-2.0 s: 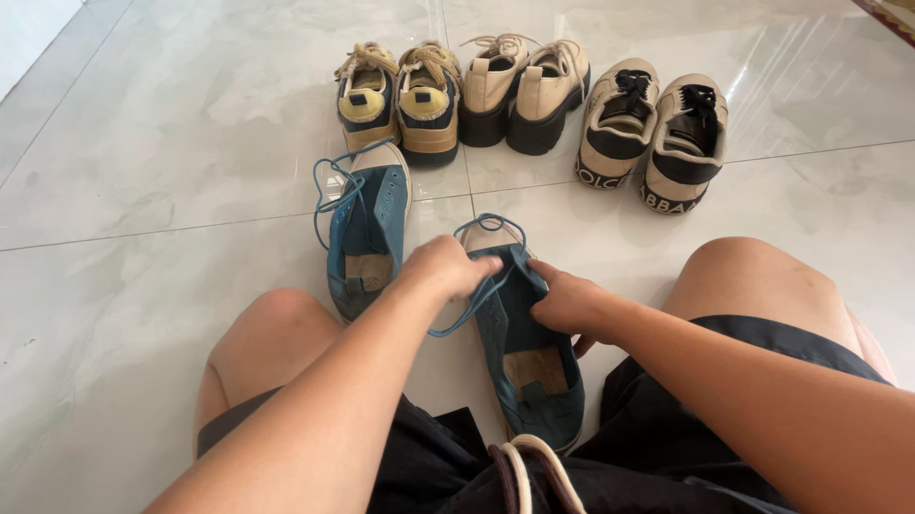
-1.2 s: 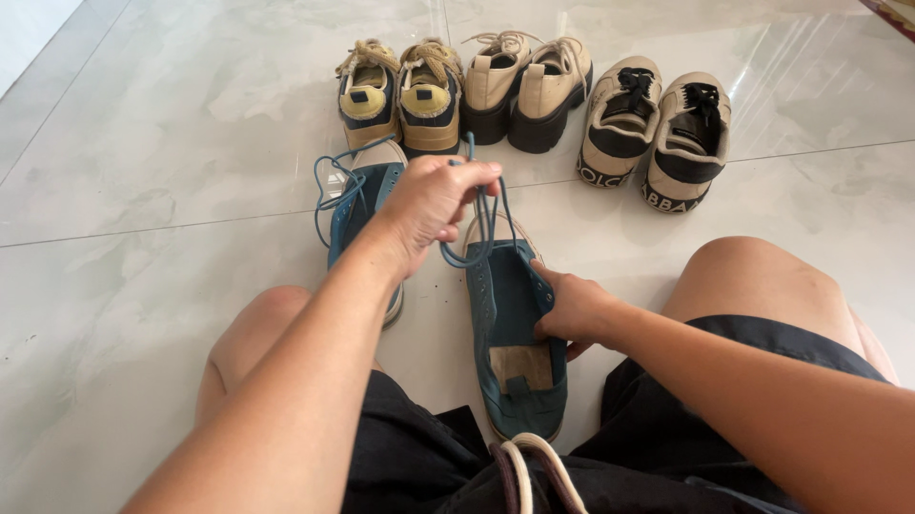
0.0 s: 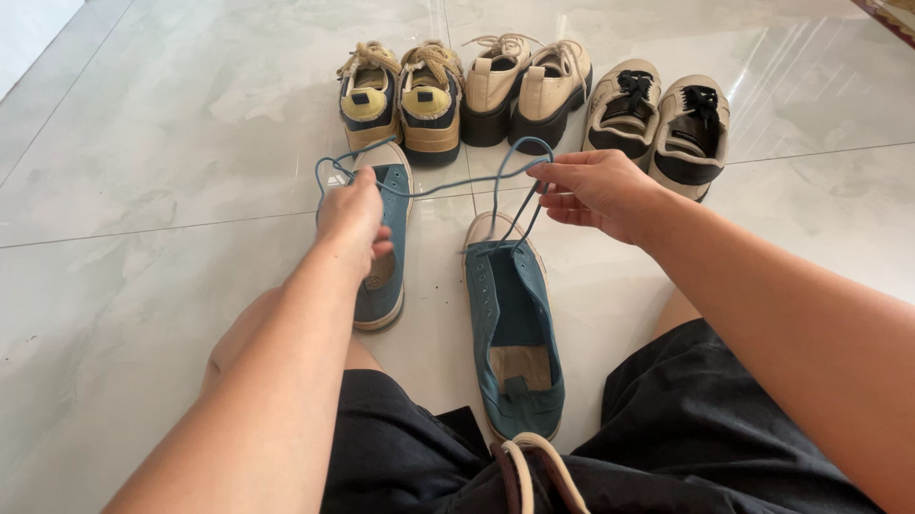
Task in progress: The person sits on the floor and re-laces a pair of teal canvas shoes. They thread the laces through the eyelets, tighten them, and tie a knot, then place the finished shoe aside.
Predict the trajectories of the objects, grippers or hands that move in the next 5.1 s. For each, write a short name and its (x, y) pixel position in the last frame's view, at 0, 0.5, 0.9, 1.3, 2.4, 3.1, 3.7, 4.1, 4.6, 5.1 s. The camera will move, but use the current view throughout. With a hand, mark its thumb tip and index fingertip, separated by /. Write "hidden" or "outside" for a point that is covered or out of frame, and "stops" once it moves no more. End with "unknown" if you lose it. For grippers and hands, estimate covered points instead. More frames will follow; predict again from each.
teal shoelace: (496, 183) (496, 212) (453, 222) (436, 233) (487, 241) (493, 252) (521, 259) (511, 265) (530, 263) (515, 257)
left hand: (365, 175)/(371, 202) (496, 232)/(496, 234) (375, 138)/(389, 145) (254, 89)/(277, 109) (502, 274)/(502, 272) (508, 272)/(509, 274) (482, 300)/(454, 244) (484, 292)/(452, 263) (471, 298)/(459, 278) (458, 275)/(457, 256)
right hand: (533, 170)/(536, 178) (515, 177)/(516, 186) (528, 199)/(562, 175) (531, 284)/(532, 269) (533, 285)/(515, 273) (522, 258)/(515, 268) (644, 194)/(638, 188) (539, 240)/(552, 234) (614, 223)/(607, 232) (586, 233)/(606, 201)

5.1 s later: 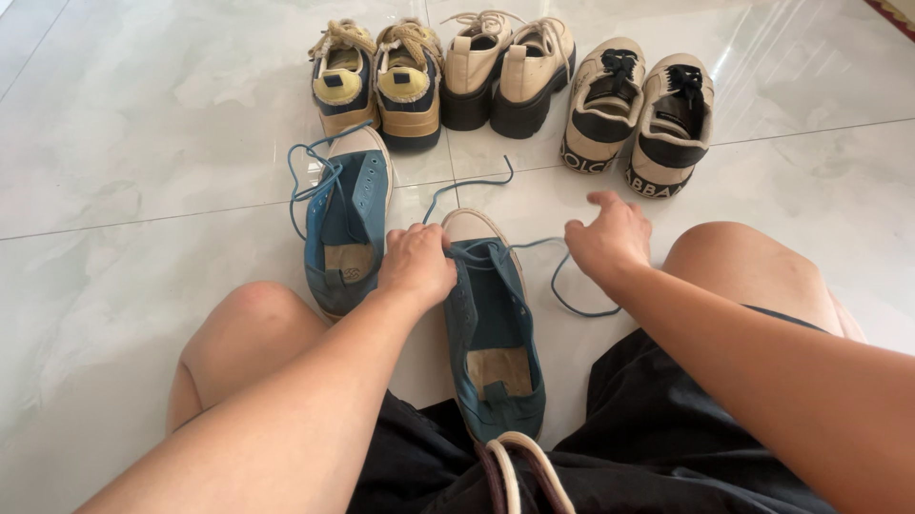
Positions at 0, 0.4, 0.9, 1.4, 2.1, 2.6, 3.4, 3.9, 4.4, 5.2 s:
teal shoelace: (503, 248) (480, 246) (447, 233) (491, 246) (530, 238) (497, 270) (492, 285) (489, 286) (494, 285) (456, 261)
left hand: (445, 266)/(445, 247) (469, 236)/(463, 227) (364, 183)/(360, 191) (456, 214)/(433, 184) (494, 266)/(494, 256) (467, 274)/(442, 263) (451, 278)/(461, 273) (448, 282)/(461, 271) (452, 260)/(461, 268) (330, 165)/(318, 179)
right hand: (574, 224)/(594, 192) (483, 245)/(478, 235) (552, 233)/(571, 210) (477, 195)/(476, 198) (568, 137)/(559, 139) (498, 255)/(485, 256) (475, 262)/(472, 263) (468, 271)/(470, 268) (468, 268)/(470, 269) (493, 266)/(534, 240)

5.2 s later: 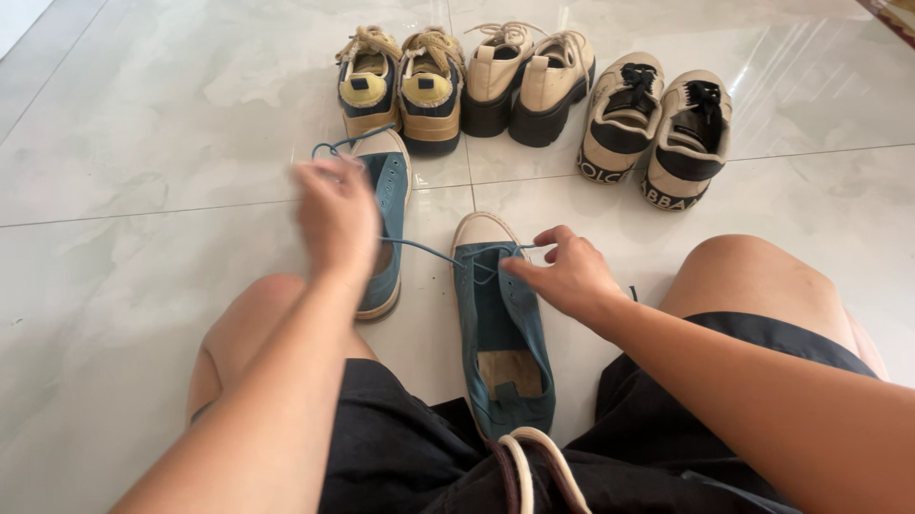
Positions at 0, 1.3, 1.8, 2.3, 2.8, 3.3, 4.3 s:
teal shoelace: (469, 263) (511, 272) (514, 266) (523, 263) (527, 258) (518, 276) (516, 275)
left hand: (347, 166)/(335, 180) (500, 278)/(505, 280) (505, 280)/(510, 278) (521, 278)/(516, 259) (504, 300)/(484, 264) (508, 306)/(490, 270) (497, 244)/(495, 269)
right hand: (506, 268)/(546, 243) (532, 287)/(524, 280) (522, 282)/(516, 283) (530, 255)/(529, 266) outside (530, 289)/(534, 283) (510, 275)/(499, 270)

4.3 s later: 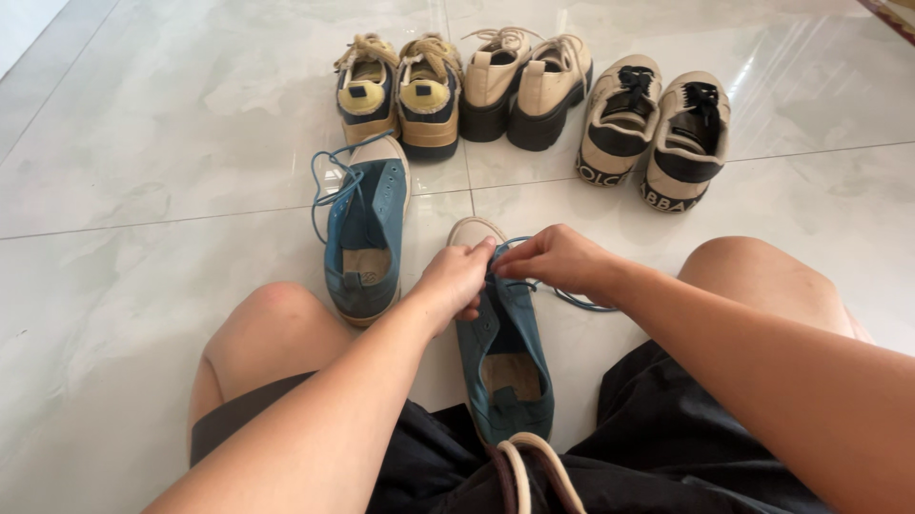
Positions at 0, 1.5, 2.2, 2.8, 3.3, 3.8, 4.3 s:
teal shoelace: (515, 274) (524, 254) (540, 278) (513, 284) (503, 291) stops
left hand: (496, 243)/(495, 268) (495, 150)/(508, 181) (482, 260)/(467, 254) (477, 293)/(470, 296) (465, 294)/(471, 288) stops
right hand: (508, 274)/(499, 269) (516, 145)/(508, 164) (528, 189)/(512, 191) (499, 280)/(492, 279) (494, 291)/(490, 288) stops

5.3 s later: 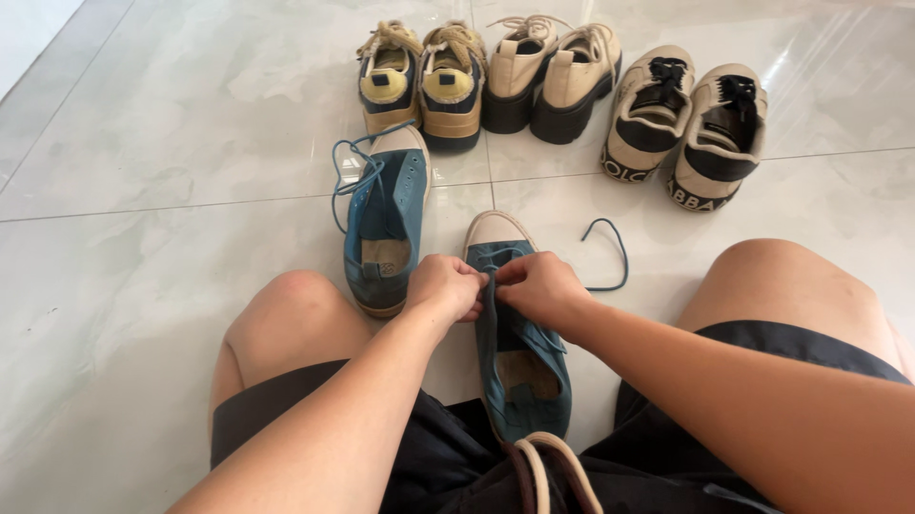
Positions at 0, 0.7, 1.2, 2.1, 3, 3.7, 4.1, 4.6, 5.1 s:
teal shoelace: (508, 280) (466, 281) (523, 282) (526, 281) (550, 276) (531, 284) (532, 259) (527, 253) (532, 263)
left hand: (484, 276)/(482, 286) (305, 150)/(316, 158) (522, 281)/(515, 268) (526, 291)/(525, 288) (526, 309)/(522, 269) (520, 305)/(494, 277) (520, 264)/(504, 275) (408, 188)/(425, 200) (514, 208)/(520, 228)
right hand: (497, 292)/(499, 277) (533, 310)/(554, 290) (548, 303)/(538, 297) (543, 296)/(535, 294) (582, 247)/(572, 254) (544, 263)/(562, 295) (525, 243)/(525, 250) (558, 245)/(551, 242) (507, 198)/(512, 209)

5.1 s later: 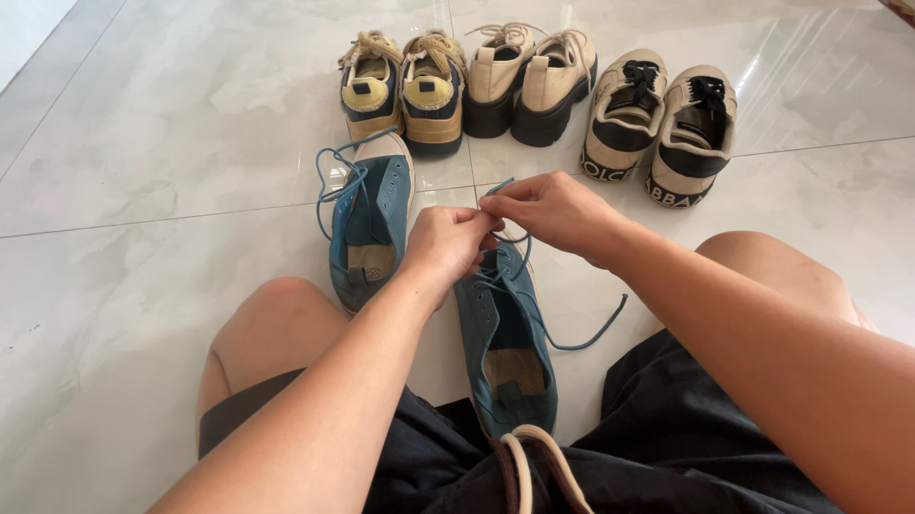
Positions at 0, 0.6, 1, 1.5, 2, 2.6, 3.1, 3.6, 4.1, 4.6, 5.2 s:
teal shoelace: (515, 264) (516, 281) (500, 284) (496, 284) (489, 284) (480, 283) (463, 299) (508, 295) stops
left hand: (495, 211)/(503, 231) (504, 301)/(472, 302) (473, 308)/(475, 306) (469, 309)/(474, 303) (468, 309)/(473, 301) (446, 274)/(453, 285) (303, 177)/(315, 184) (499, 272)/(507, 264) (502, 297)/(510, 298) (505, 303)/(506, 304) (512, 310)/(507, 311)
right hand: (488, 202)/(494, 213) (506, 240)/(506, 245) (500, 299)/(500, 296) (498, 305)/(495, 301) (489, 302)/(486, 297) (498, 317)/(497, 284) (514, 324)/(524, 300) (539, 317)/(530, 305) (539, 306)/(530, 304) (537, 304)/(528, 302) (530, 296)/(525, 309)

